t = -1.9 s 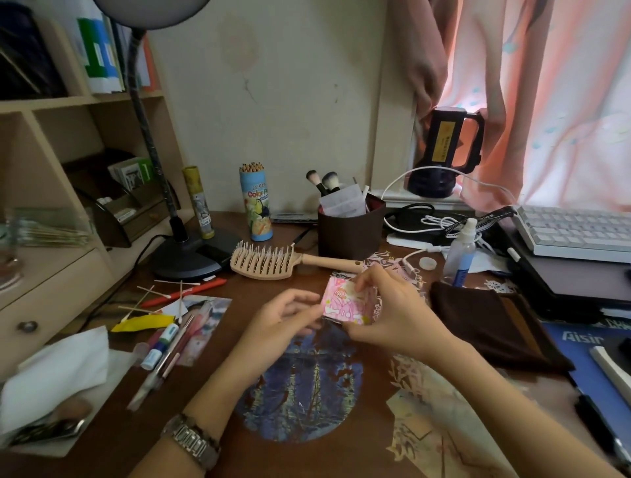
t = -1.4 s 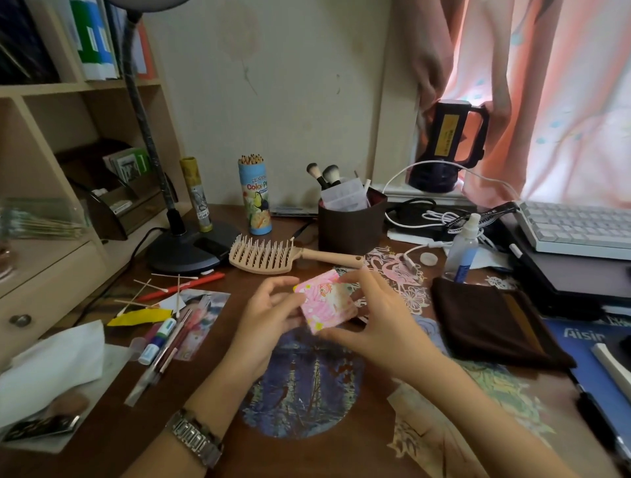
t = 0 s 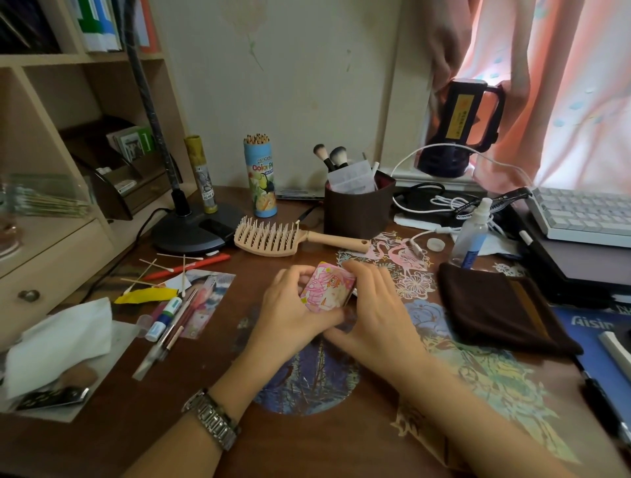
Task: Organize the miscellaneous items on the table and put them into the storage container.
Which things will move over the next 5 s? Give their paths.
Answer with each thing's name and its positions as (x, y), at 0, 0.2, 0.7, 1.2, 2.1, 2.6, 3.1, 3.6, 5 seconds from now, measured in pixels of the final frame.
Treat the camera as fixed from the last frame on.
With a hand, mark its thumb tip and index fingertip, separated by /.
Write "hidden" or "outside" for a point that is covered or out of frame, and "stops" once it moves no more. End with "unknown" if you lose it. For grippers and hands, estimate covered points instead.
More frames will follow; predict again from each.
pink square cartoon case: (328, 288) (326, 285) (301, 287) (270, 280) (254, 281) stops
left hand: (346, 311)/(320, 267) (340, 308)/(315, 261) (310, 311)/(301, 260) (271, 300)/(275, 257) (245, 298)/(266, 260) (240, 298)/(267, 262) (296, 269)/(309, 245) (346, 286)/(355, 263) (361, 287)/(362, 277)
right hand: (322, 317)/(338, 264) (322, 315)/(339, 262) (376, 308)/(377, 268) (384, 310)/(386, 280) (387, 308)/(389, 281) (387, 309)/(387, 284) (390, 304)/(388, 289) (389, 306)/(385, 295) (379, 299)/(379, 290)

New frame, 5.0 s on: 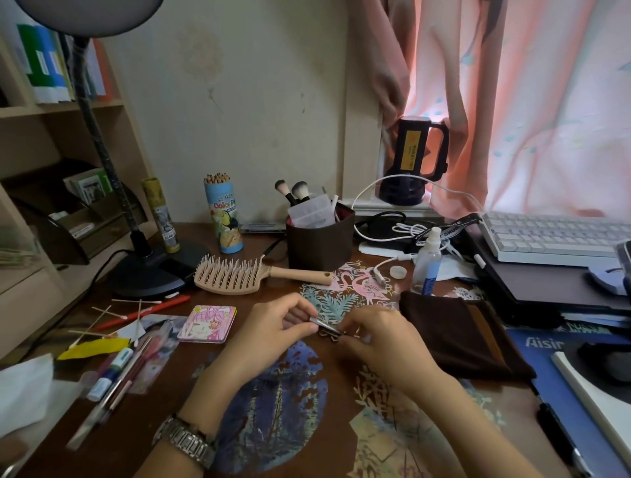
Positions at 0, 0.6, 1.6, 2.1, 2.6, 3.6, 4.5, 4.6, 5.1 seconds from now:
long black hair clip: (328, 327) (333, 324) (333, 342) (343, 321) (339, 283) (320, 213) (315, 240) stops
left hand: (318, 324)/(318, 314) (336, 320)/(334, 315) (342, 337)/(343, 330) (303, 314)/(301, 307) (306, 313)/(302, 303) (304, 309)/(301, 301) stops
right hand: (337, 335)/(337, 326) (332, 334)/(336, 332) (345, 316)/(349, 319) (354, 301)/(358, 301) (348, 267)/(352, 264) (325, 192)/(327, 188) (312, 225)/(313, 220) (312, 226)/(314, 221) (314, 227)/(315, 212)

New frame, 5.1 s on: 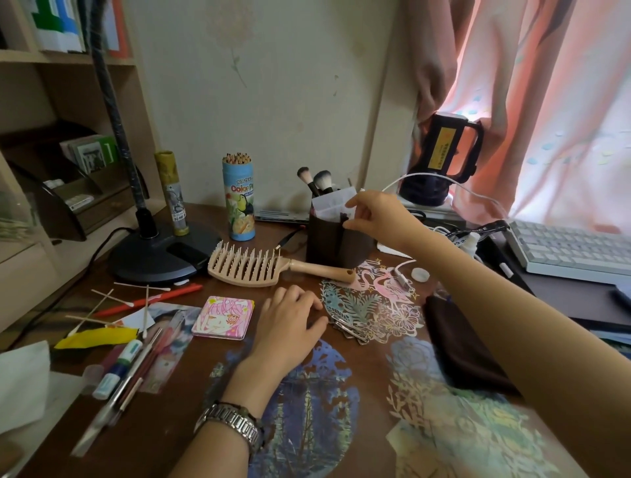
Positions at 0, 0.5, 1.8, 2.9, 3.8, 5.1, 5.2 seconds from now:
metal hair clip with hearts: (346, 325) (346, 325) (347, 323) (361, 324) (367, 325) (376, 217) (370, 213)
left hand: (329, 309)/(323, 300) (325, 312)/(327, 303) (325, 312)/(329, 310) (357, 326)/(362, 324) (363, 329)/(370, 329) (325, 303)/(326, 303) (325, 303)/(325, 304)
right hand: (346, 221)/(345, 205) (358, 320)/(360, 316) (367, 322)/(365, 321) (371, 312)/(367, 316) (376, 319)/(376, 327) (383, 202)/(390, 205) (378, 198)/(386, 198)

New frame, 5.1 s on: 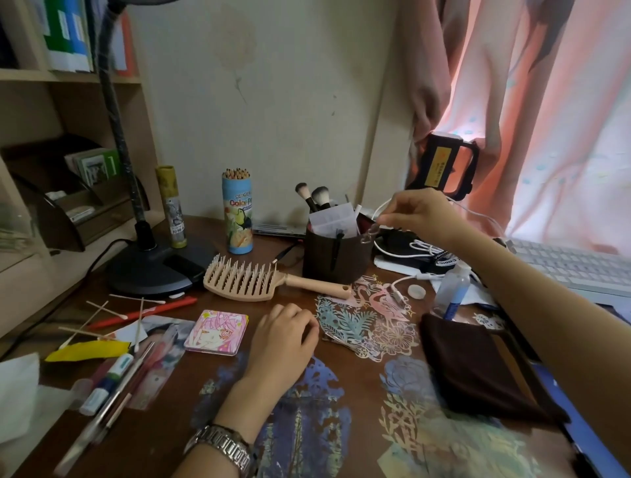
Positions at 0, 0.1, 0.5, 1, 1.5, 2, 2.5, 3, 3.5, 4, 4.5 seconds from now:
metal hair clip with hearts: (370, 234) (364, 230) (353, 238) (350, 248) stops
thin metal hair clip: (338, 342) (338, 342) (338, 342) (338, 342) (338, 342) (338, 342) (338, 342) (334, 341) (349, 325) (345, 330) (348, 343)
left hand: (318, 320)/(320, 319) (318, 319)/(318, 320) (318, 317)/(318, 320) (317, 317)/(317, 320) (316, 317)/(316, 320) (317, 320)/(317, 321) (317, 322)/(318, 320) (316, 322)/(317, 321) (342, 321)/(345, 314) (343, 325)/(342, 319) (353, 340)/(355, 334)
right hand: (377, 219)/(384, 222) (372, 215)/(380, 216) (357, 225)/(361, 223) (351, 234)/(353, 233) (353, 240)/(352, 227) (366, 294)/(366, 284) (344, 344)/(346, 334) (344, 332)/(347, 330) (353, 327)/(350, 340) (357, 320)/(353, 328) (353, 328)/(352, 332)

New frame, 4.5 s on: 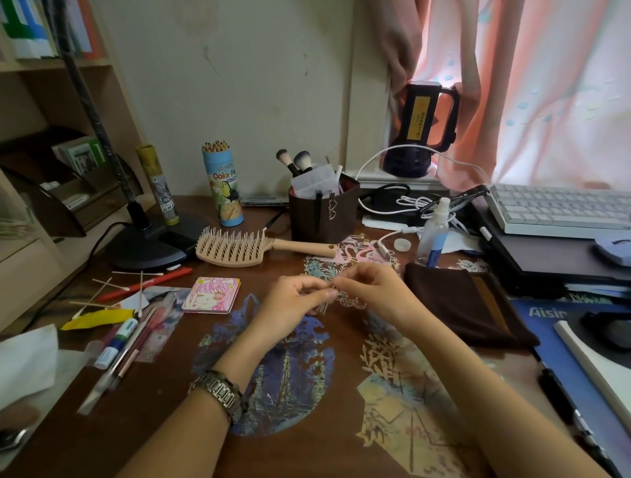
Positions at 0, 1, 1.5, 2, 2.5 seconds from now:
thin metal hair clip: (330, 293) (370, 229) (357, 183) (347, 190) (345, 201)
left hand: (335, 290)/(337, 285) (325, 290)/(323, 280) stops
right hand: (333, 279)/(334, 283) (373, 213)/(375, 215) (362, 167)/(363, 165) (347, 176)/(348, 173) (344, 187)/(343, 186)

